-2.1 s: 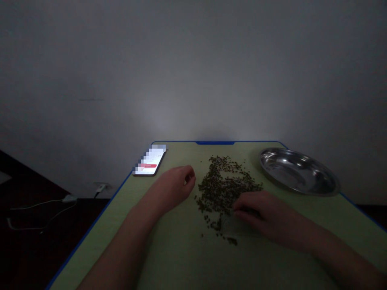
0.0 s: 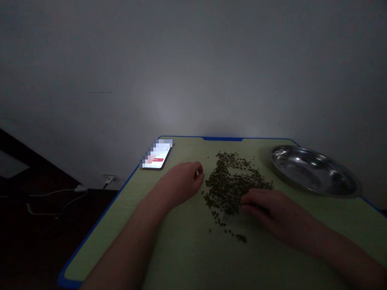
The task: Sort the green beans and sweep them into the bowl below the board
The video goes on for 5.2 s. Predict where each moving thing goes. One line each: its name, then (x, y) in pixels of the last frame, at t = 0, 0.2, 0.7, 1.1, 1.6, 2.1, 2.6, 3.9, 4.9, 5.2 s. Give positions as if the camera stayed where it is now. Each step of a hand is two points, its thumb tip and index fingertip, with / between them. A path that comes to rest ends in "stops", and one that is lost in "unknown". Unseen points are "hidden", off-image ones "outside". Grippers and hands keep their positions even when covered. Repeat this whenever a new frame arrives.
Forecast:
clear plastic protractor: (242, 217) (241, 217) (242, 214) (242, 216) (240, 216) (243, 211) (238, 210) (230, 210) (213, 222) (217, 235)
pile of green beans: (232, 184) (233, 184) (233, 184) (233, 184) (233, 184) (234, 185) (232, 184) (231, 183) (240, 184) (240, 184)
right hand: (245, 206)/(242, 213) (242, 207)/(241, 214) (244, 202)/(241, 208) (243, 205)/(242, 212) (242, 204)/(241, 210) (243, 199)/(242, 205) (237, 200)/(236, 204) (230, 199)/(228, 202) (210, 209)/(213, 212) (212, 222)/(213, 224)

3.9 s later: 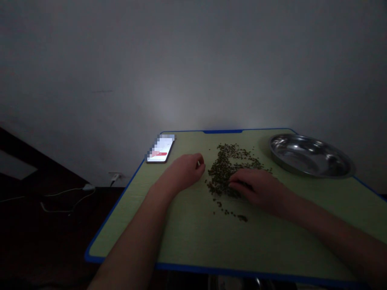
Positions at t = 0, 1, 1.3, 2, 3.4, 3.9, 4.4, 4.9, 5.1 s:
clear plastic protractor: (232, 194) (216, 205) (220, 216) (227, 221) (239, 207) (240, 200) (236, 221) (239, 235) (243, 239)
right hand: (231, 184)/(229, 187) (213, 194)/(216, 197) (215, 205)/(216, 207) (221, 209)/(221, 211) (238, 196)/(239, 200) (239, 191)/(240, 195) (233, 207)/(235, 212) (234, 219)/(236, 223) (239, 223)/(241, 228)

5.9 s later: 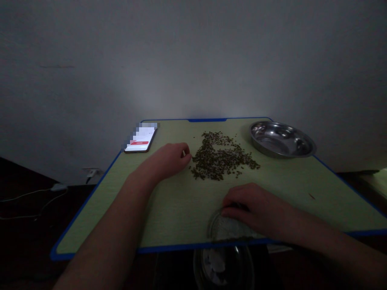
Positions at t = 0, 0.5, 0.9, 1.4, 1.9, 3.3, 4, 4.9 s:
clear plastic protractor: (229, 227) (230, 226) (230, 230) (270, 170) (253, 155) (208, 148) (224, 166) (207, 145)
pile of green beans: (220, 157) (220, 157) (220, 157) (220, 157) (220, 157) (214, 162) (210, 162) (211, 164)
left hand: (190, 155)/(189, 158) (190, 156)/(189, 158) (191, 156)/(189, 158) (190, 155)/(188, 157) (187, 154)/(186, 157) (184, 153)/(183, 157) (183, 152)/(182, 155) (164, 141)/(163, 145)
right hand: (221, 211)/(225, 216) (223, 212)/(228, 220) (224, 217)/(228, 225) (266, 157)/(263, 162) (254, 148)/(253, 153) (213, 147)/(206, 149) (229, 163)/(218, 166) (213, 143)/(207, 144)

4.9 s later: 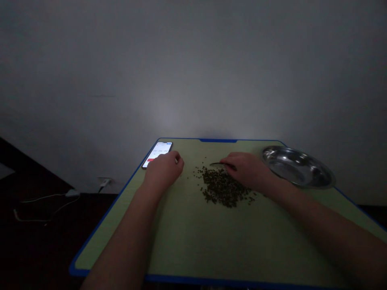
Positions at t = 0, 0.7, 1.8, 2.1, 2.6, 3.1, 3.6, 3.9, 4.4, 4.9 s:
clear plastic protractor: (220, 166) (192, 154) (184, 176) (186, 169) (188, 159) (189, 169) (186, 189) (184, 209) (203, 226) (222, 227)
left hand: (180, 160)/(179, 164) (163, 140)/(162, 140) (163, 141)/(165, 143) (165, 141)/(166, 144) (166, 142)/(168, 146) (167, 141)/(168, 146) (168, 142)/(169, 147) (170, 142)/(171, 148) (173, 144)/(174, 152) (178, 145)/(177, 155)
right hand: (227, 165)/(220, 165) (190, 154)/(190, 151) (183, 172)/(178, 172) (186, 166)/(182, 168) (186, 156)/(187, 156) (188, 164)/(187, 166) (185, 181)/(182, 183) (182, 200)/(176, 202) (198, 214)/(192, 218) (218, 216)/(214, 221)

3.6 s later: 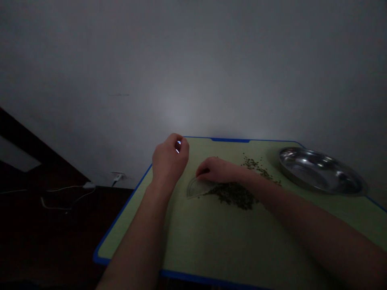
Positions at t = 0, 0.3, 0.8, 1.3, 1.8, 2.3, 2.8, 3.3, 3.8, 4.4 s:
clear plastic protractor: (200, 187) (200, 207) (219, 225) (240, 228) (273, 198) (285, 210) (284, 212) (290, 220) (289, 222) (287, 212)
left hand: (185, 140)/(185, 145) (187, 140)/(187, 146) (190, 142)/(189, 150) (194, 143)/(193, 153) (198, 145)/(196, 155) (204, 150)/(201, 157) (206, 151)/(204, 158) (209, 153)/(205, 159) stops
right hand: (199, 180)/(196, 181) (197, 198)/(191, 199) (215, 213)/(208, 217) (235, 216)/(231, 221) (271, 189)/(268, 194) (286, 201)/(282, 206) (284, 202)/(280, 208) (288, 208)/(287, 216) (288, 211)/(291, 219) (286, 202)/(286, 209)

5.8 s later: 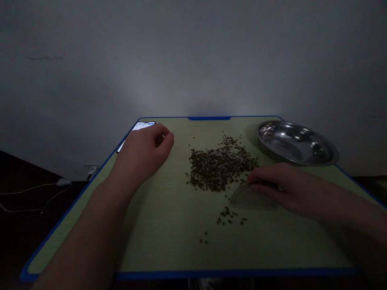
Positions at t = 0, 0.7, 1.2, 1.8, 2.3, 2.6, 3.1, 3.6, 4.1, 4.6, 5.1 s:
clear plastic protractor: (252, 196) (248, 193) (248, 200) (247, 200) (245, 200) (245, 198) (241, 201) (241, 205) (238, 208) (228, 207) (232, 198)
right hand: (252, 186)/(253, 195) (250, 184)/(245, 188) (249, 189)/(246, 195) (248, 189)/(245, 195) (246, 189)/(244, 195) (246, 187)/(242, 193) (242, 190)/(238, 195) (242, 194)/(241, 202) (239, 197)/(236, 202) (230, 196)/(227, 202) (235, 186)/(232, 190)

